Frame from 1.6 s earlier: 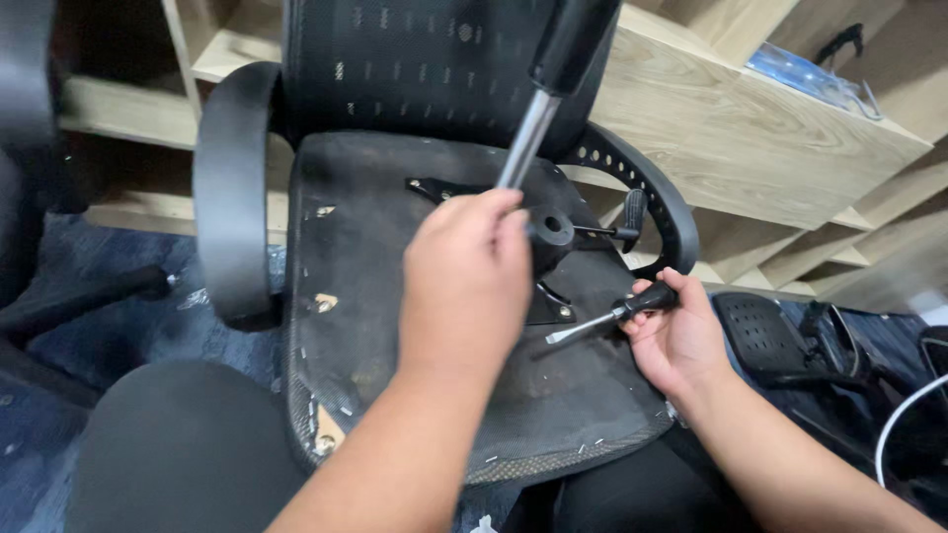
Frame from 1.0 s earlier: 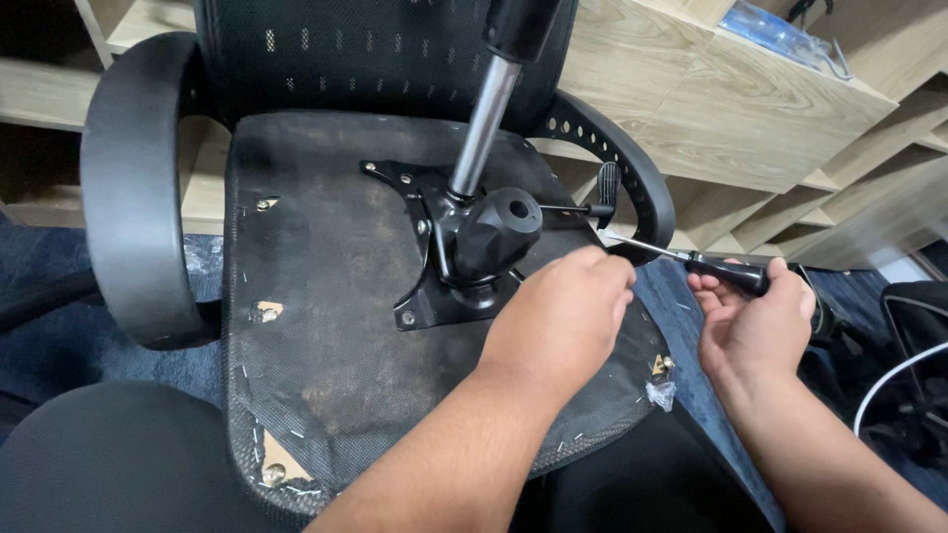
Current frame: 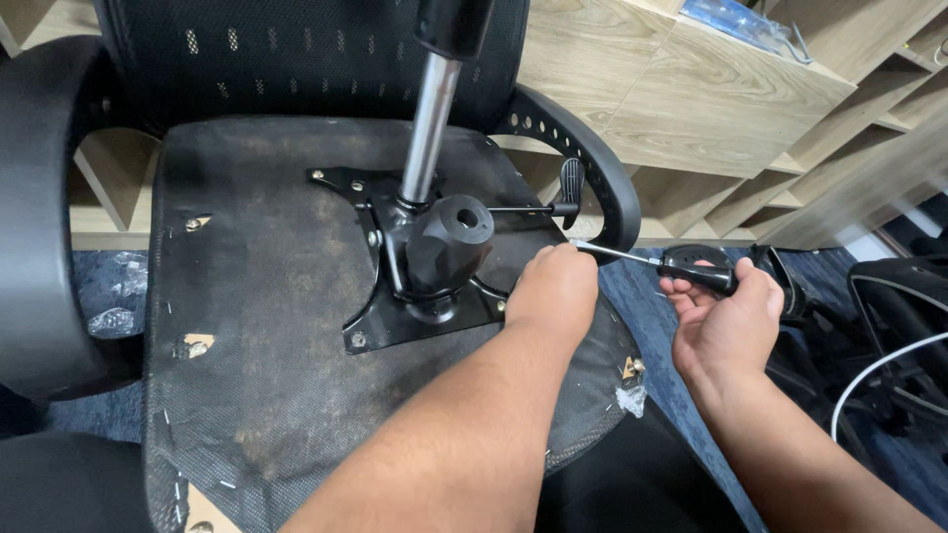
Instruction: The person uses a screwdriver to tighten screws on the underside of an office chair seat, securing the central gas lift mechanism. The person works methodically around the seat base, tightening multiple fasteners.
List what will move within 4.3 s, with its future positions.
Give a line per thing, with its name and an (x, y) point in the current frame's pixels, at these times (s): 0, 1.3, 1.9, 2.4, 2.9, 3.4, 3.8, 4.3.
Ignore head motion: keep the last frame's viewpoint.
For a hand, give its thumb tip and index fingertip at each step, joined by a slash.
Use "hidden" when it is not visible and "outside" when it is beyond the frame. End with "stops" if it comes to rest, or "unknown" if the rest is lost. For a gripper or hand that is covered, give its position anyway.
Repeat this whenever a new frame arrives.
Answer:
black-handled screwdriver: (671, 268) (706, 232) (682, 208) (659, 180) (647, 196) (687, 192) (685, 198) (679, 196)
left hand: (573, 282)/(580, 279) (566, 274)/(569, 272) (567, 280)/(570, 272) (569, 278)/(568, 272) (562, 280)/(564, 272) stops
right hand: (750, 265)/(749, 262) (764, 204)/(796, 186) (725, 170)/(770, 125) (707, 120)/(712, 88) (676, 154)/(674, 120) (760, 139)/(766, 124) (755, 147)/(762, 132) (743, 142)/(751, 122)

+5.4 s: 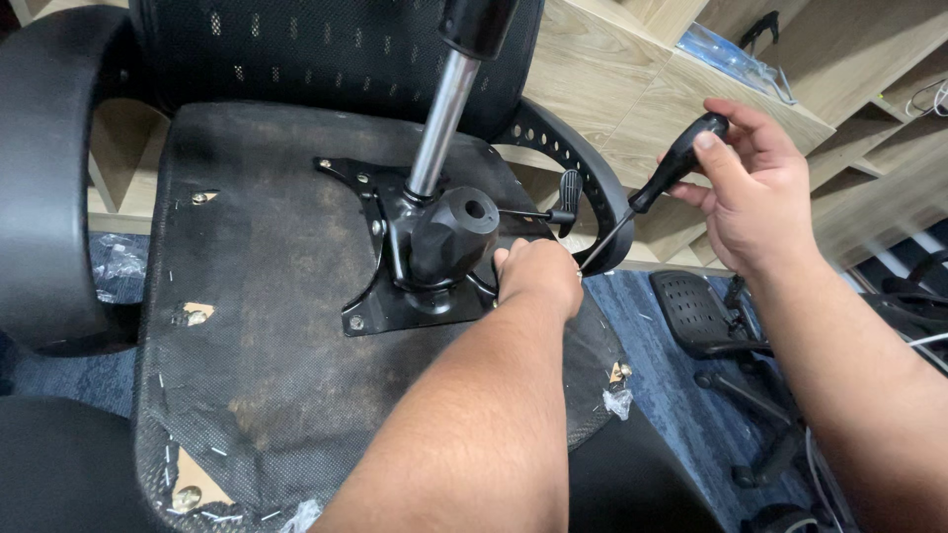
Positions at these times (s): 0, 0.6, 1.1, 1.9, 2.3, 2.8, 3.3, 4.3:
black-handled screwdriver: (658, 184) (671, 193) (699, 211) (685, 210) (682, 210) (667, 197) (676, 202) (665, 196)
right hand: (704, 139)/(706, 105) (726, 154)/(730, 119) (774, 173)/(788, 147) (743, 182)/(761, 147) (739, 181)/(755, 147) (696, 187)/(726, 123) (710, 187)/(746, 134) (695, 176)/(719, 116)

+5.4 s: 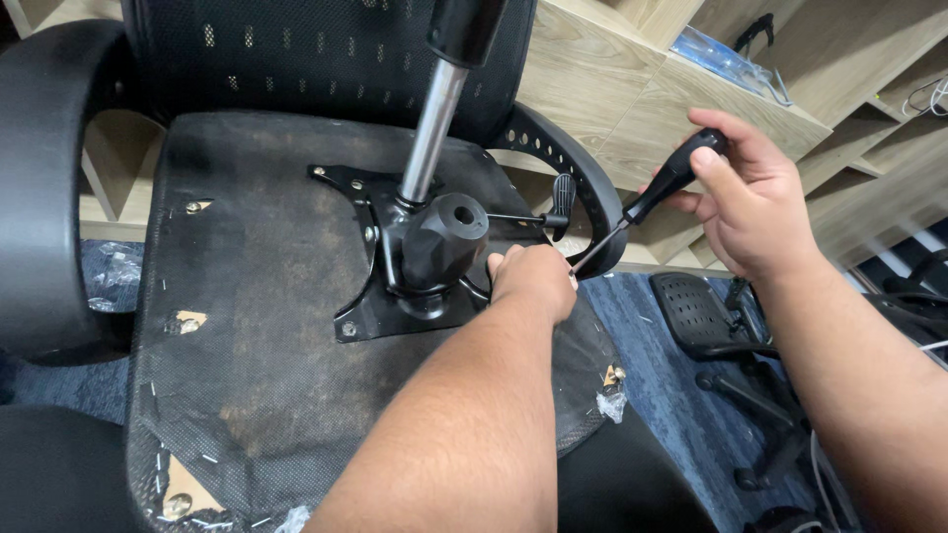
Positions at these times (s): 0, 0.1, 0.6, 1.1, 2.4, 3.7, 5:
right hand: (701, 158)/(693, 117) (707, 162)/(697, 118) (706, 158)/(696, 111) (701, 161)/(715, 121) (690, 167)/(703, 123) (689, 154)/(702, 126) (678, 160)/(694, 127)

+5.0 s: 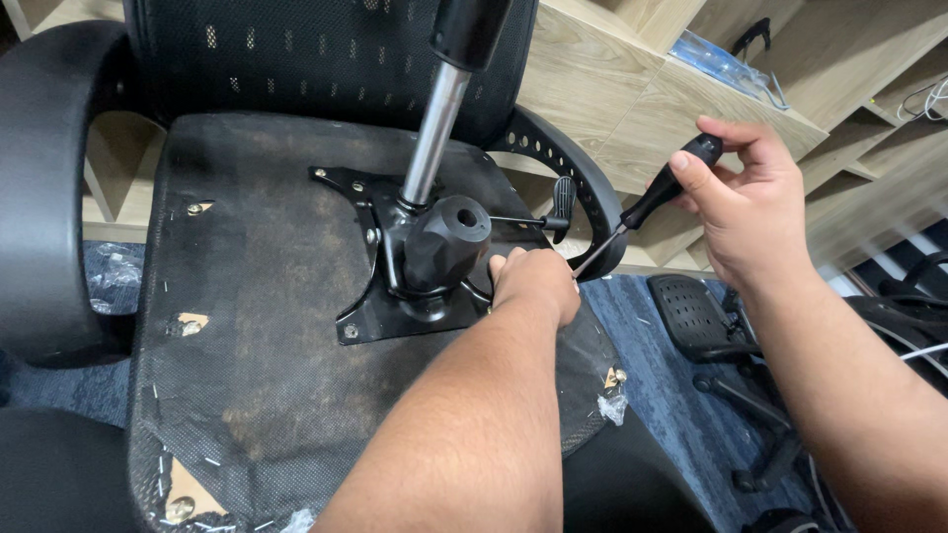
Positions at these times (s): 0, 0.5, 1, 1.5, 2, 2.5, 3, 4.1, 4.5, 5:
right hand: (683, 162)/(700, 129) (692, 165)/(719, 136) (715, 168)/(722, 141) (699, 162)/(714, 133) (682, 163)/(710, 135) (693, 154)/(704, 132) (690, 164)/(699, 129) (706, 166)/(711, 140) (691, 165)/(704, 131) (690, 168)/(708, 140)

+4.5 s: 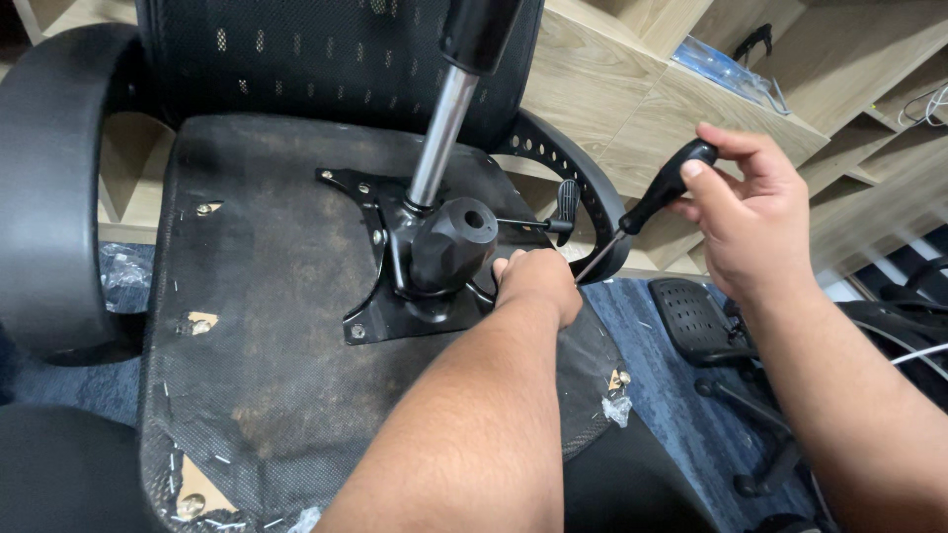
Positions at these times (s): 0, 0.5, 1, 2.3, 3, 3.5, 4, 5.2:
left hand: (563, 293)/(558, 285) (563, 294)/(560, 287) (561, 294)/(560, 288) (584, 286)/(579, 287) stops
right hand: (690, 168)/(703, 135) (690, 171)/(707, 144) (720, 182)/(720, 148) (707, 169)/(719, 149) (706, 169)/(720, 146) (706, 170)/(714, 149) (708, 164)/(710, 141) (693, 177)/(715, 149)

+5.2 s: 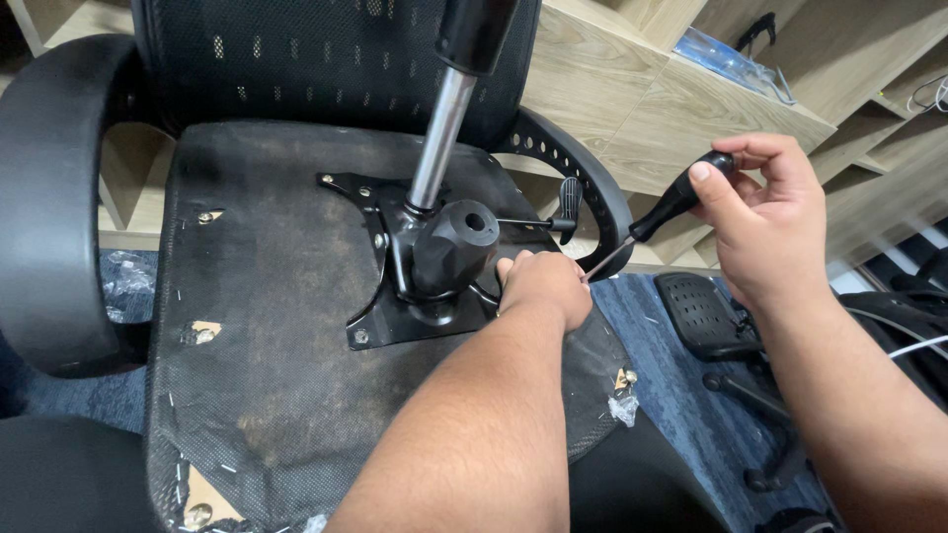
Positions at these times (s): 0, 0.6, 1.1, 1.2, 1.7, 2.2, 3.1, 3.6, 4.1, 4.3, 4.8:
black-handled screwdriver: (659, 216) (657, 214) (661, 219) (659, 214) (658, 215) (656, 217) (712, 158) hidden hidden hidden hidden
left hand: (583, 288)/(582, 290) (583, 289)/(579, 292) (584, 293)/(580, 296) (584, 290)/(579, 293) (579, 296)/(583, 294) (567, 298)/(573, 291) (747, 180)/(694, 150) (714, 169)/(703, 158) (711, 178)/(697, 165) (702, 169)/(701, 169) (719, 182)/(703, 158)
right hand: (700, 174)/(721, 144) (711, 172)/(717, 147) (700, 168)/(713, 148) (717, 170)/(713, 146) (708, 168)/(724, 149) (698, 171)/(718, 147) (690, 188)/(710, 144) (604, 288)/(625, 241) (620, 305)/(625, 273) (619, 311)/(618, 280) (619, 320)/(611, 297)

